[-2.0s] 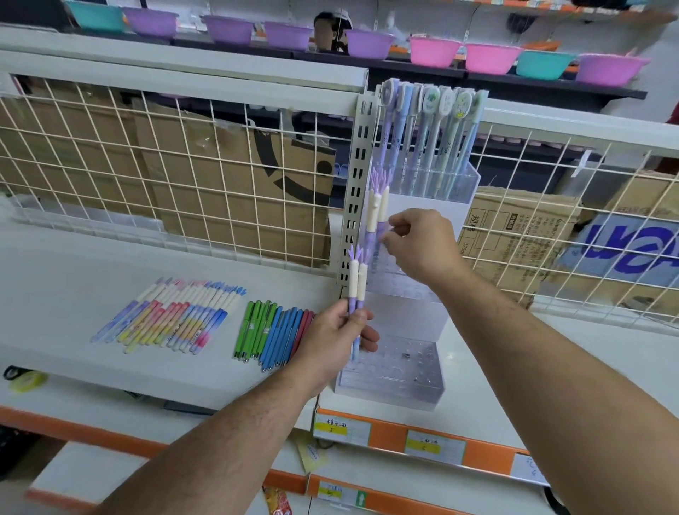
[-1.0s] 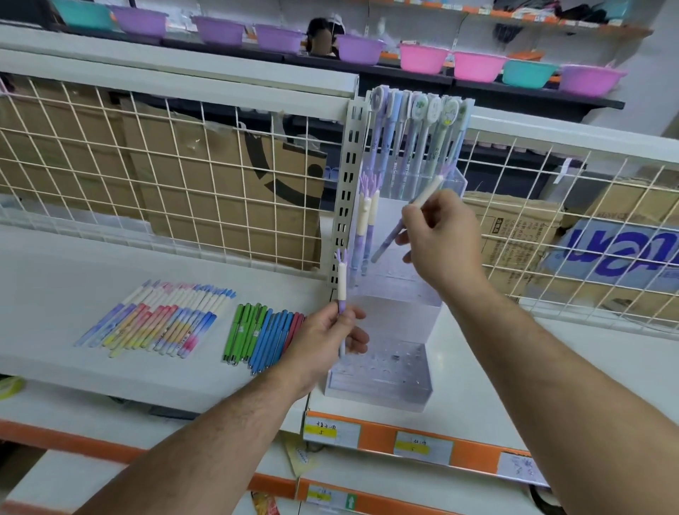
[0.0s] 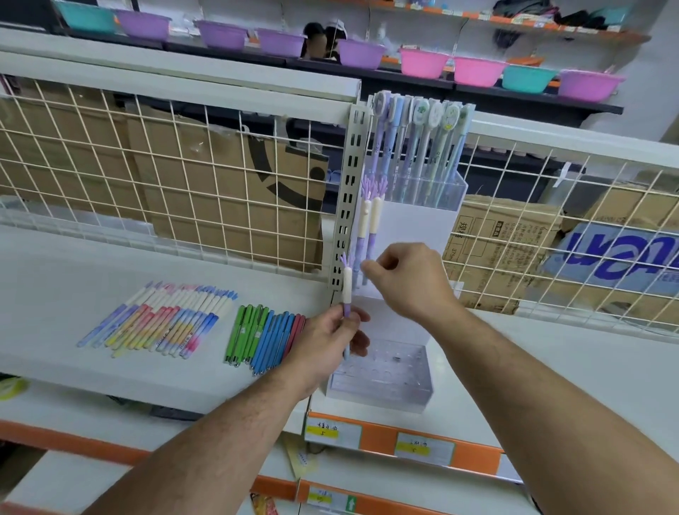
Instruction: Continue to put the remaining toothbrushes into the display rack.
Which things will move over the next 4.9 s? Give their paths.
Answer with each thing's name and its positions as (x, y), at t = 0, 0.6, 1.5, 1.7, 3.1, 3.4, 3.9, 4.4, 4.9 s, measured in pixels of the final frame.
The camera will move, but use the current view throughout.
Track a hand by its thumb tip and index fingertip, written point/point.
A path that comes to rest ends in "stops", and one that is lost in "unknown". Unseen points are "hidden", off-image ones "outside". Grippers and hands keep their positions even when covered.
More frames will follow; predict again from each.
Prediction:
purple and cream pen-like toothbrush: (347, 303) (403, 232) (375, 238) stops
purple and cream pen-like toothbrush: hidden hidden hidden hidden hidden (122, 305) (113, 300) (168, 278) (274, 291)
purple and cream pen-like toothbrush: hidden hidden hidden hidden hidden (113, 305) (103, 307) (158, 291) (270, 301)
left hand: (354, 313)/(369, 320) (372, 335)/(379, 324) (366, 345)/(364, 343) (366, 344)/(362, 338) (126, 313)/(129, 312) (127, 307)/(104, 310) (105, 311)/(97, 315) (161, 293)/(159, 300) (266, 324)/(263, 321)
right hand: (367, 260)/(378, 276) (407, 226)/(411, 237) (378, 238)/(383, 247) (375, 255)/(384, 253) (148, 314)/(163, 308) (144, 312)/(155, 308) (149, 310)/(160, 309) (175, 302)/(189, 301) (271, 294)/(266, 304)

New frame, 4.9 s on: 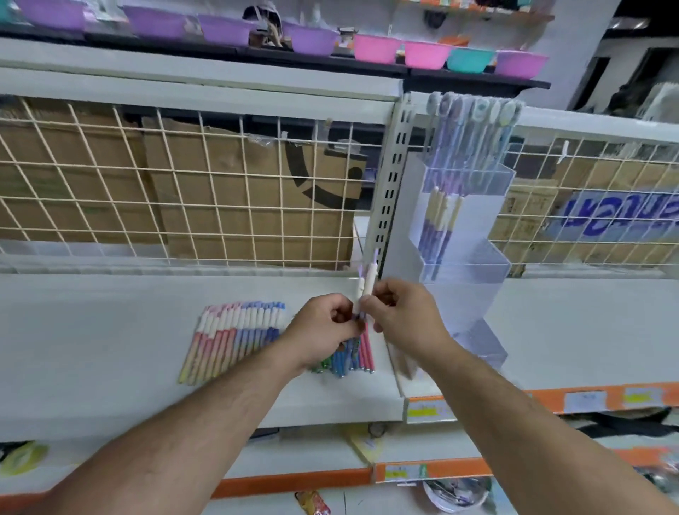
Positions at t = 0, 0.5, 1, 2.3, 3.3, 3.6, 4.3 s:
purple and cream pen-like toothbrush: (368, 294) (467, 287) (485, 206) (462, 222) hidden hidden hidden
purple and cream pen-like toothbrush: (359, 304) (451, 300) (433, 293) (471, 264) (454, 225) stops
left hand: (359, 326)/(357, 324) (451, 300)/(463, 302) (434, 300)/(446, 300) (469, 293)/(477, 298) (447, 330)/(440, 321) (447, 331)/(440, 319) (442, 317)/(432, 308)
right hand: (365, 297)/(366, 307) (460, 281)/(473, 288) (479, 198)/(484, 207) (471, 266)/(482, 275) (456, 221)/(463, 229) (453, 227)/(460, 234) (463, 309)/(459, 297)

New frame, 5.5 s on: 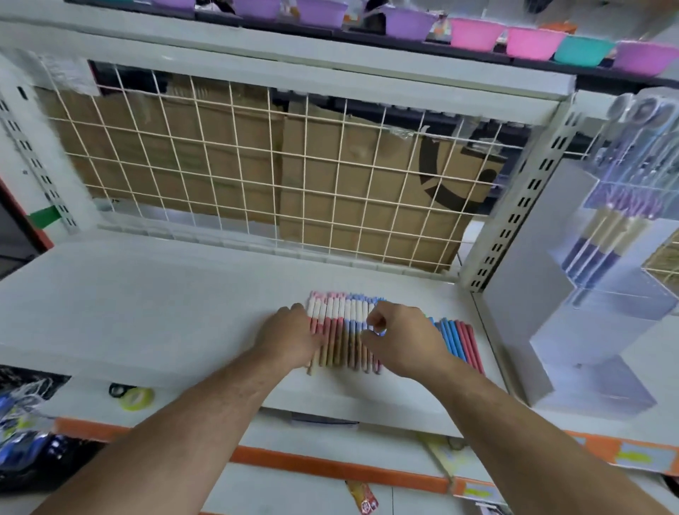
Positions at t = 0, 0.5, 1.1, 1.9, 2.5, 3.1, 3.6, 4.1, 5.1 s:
pink and yellow pen-like toothbrush: (321, 329) (303, 327) (407, 305) (616, 340) outside (673, 250) outside stops
pink and yellow pen-like toothbrush: (315, 329) (298, 330) (389, 307) (583, 346) (591, 324) (590, 328) (592, 327) (630, 303) (655, 255)
pink and yellow pen-like toothbrush: (309, 327) (294, 328) (387, 297) (567, 331) (573, 317) (566, 318) (567, 318) (574, 321) (573, 318)
left hand: (321, 327)/(305, 323) (298, 334)/(296, 331) (403, 308)/(408, 318) (583, 345)/(594, 353) (587, 326)/(602, 333) (584, 329)/(596, 331) (586, 328)/(598, 329) (592, 331)/(601, 337) (588, 328)/(603, 335)
right hand: (368, 328)/(369, 325) (363, 325)/(364, 321) (408, 296)/(408, 313) (584, 334)/(595, 345) (676, 234)/(677, 253) (616, 244)/(629, 261) (633, 257)/(631, 262) (632, 296)/(641, 305) (635, 253)/(655, 250)

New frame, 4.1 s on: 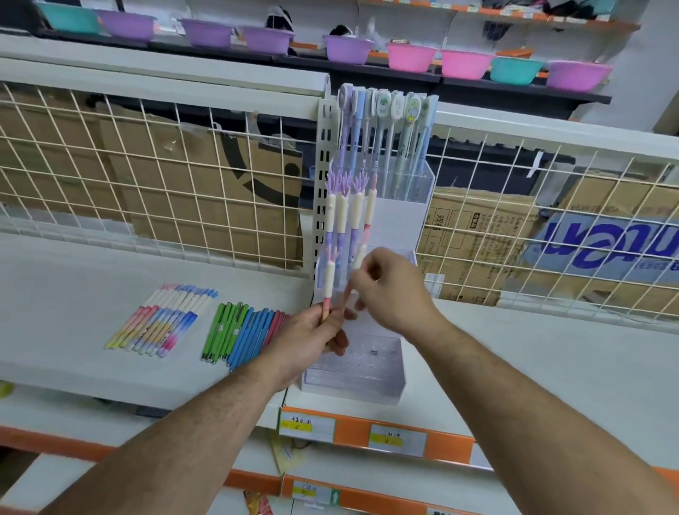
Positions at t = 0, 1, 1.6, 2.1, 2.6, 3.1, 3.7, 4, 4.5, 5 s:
pink and yellow pen-like toothbrush: (353, 278) (366, 230) (367, 225) (367, 225) hidden hidden hidden hidden hidden hidden
pink and yellow pen-like toothbrush: (327, 301) (326, 297) (354, 290) (384, 225) (366, 234) (365, 240) stops
left hand: (340, 309)/(353, 316) (336, 306)/(353, 314) (366, 311)/(370, 315) (349, 344)/(348, 333) (353, 346)/(348, 333) (352, 346)/(348, 333) (338, 340)/(334, 328) (298, 332)/(299, 325) (164, 320)/(171, 312) (143, 315)/(124, 308)
right hand: (357, 272)/(361, 280) (369, 232)/(377, 228) (350, 293)/(359, 301) (384, 216)/(389, 229) (366, 231)/(372, 242) (367, 247)/(374, 253) (364, 316)/(370, 298) (325, 323)/(332, 302) (185, 316)/(197, 304) (153, 307)/(165, 302)

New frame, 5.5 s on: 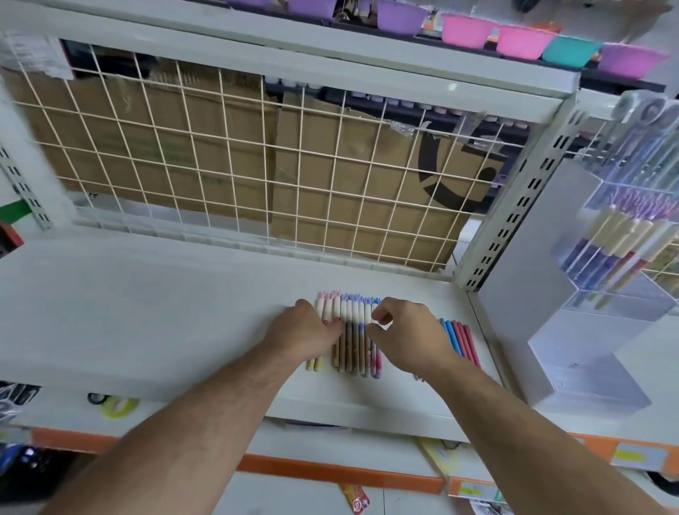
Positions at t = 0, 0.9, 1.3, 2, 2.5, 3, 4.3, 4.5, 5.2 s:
pink and yellow pen-like toothbrush: (333, 329) (352, 309) (458, 310) (647, 334) outside outside (649, 253) (661, 253) (661, 253)
pink and yellow pen-like toothbrush: (324, 329) (344, 321) (448, 324) (625, 343) (608, 330) (596, 326) (603, 327) (605, 322) outside
pink and yellow pen-like toothbrush: (315, 329) (339, 323) (436, 329) (616, 345) (598, 328) (586, 326) (590, 326) (591, 321) (594, 332)
left hand: (337, 319)/(310, 319) (343, 317)/(346, 322) (449, 328)/(457, 338) (627, 349)/(634, 356) (610, 326)/(618, 335) (596, 322)/(608, 327) (600, 322)/(613, 325) (602, 316)/(615, 319) (604, 329)/(619, 330)
right hand: (374, 321)/(374, 313) (391, 330)/(393, 329) (452, 308)/(455, 318) (636, 336)/(647, 347) outside (667, 219)/(664, 234) (631, 256)/(628, 259) (648, 285)/(655, 294) outside

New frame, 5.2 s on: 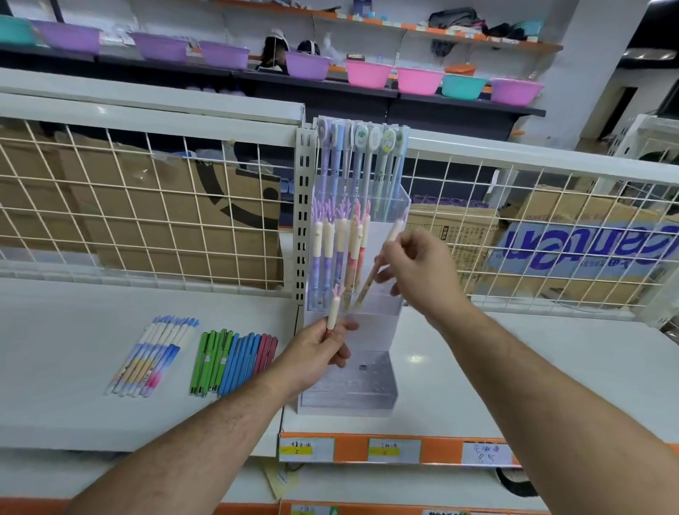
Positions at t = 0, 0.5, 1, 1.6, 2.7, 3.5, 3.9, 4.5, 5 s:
pink and yellow pen-like toothbrush: (380, 262) (371, 247) (365, 252) (365, 252) hidden hidden hidden hidden hidden
pink and yellow pen-like toothbrush: (331, 329) (327, 328) (329, 327) (378, 270) (366, 261) stops
bunch of blue-tipped toothbrushes: (141, 355) (141, 355) (141, 355) (141, 355) (141, 355) (141, 355) (141, 355) (129, 351) (125, 339)
left hand: (341, 325)/(358, 325) (337, 324)/(354, 328) (338, 323)/(355, 328) (357, 353)/(361, 338) (352, 366)/(353, 351) (309, 355)/(306, 349) (212, 351)/(210, 351) (147, 346)/(121, 346) (116, 351)/(123, 352)
right hand: (390, 247)/(391, 254) (375, 242)/(378, 243) (368, 257)/(380, 257) (385, 255)/(389, 264) (365, 261)/(374, 257) (330, 347)/(333, 336) (231, 348)/(239, 342) (170, 336)/(178, 334) (163, 332)/(169, 330)

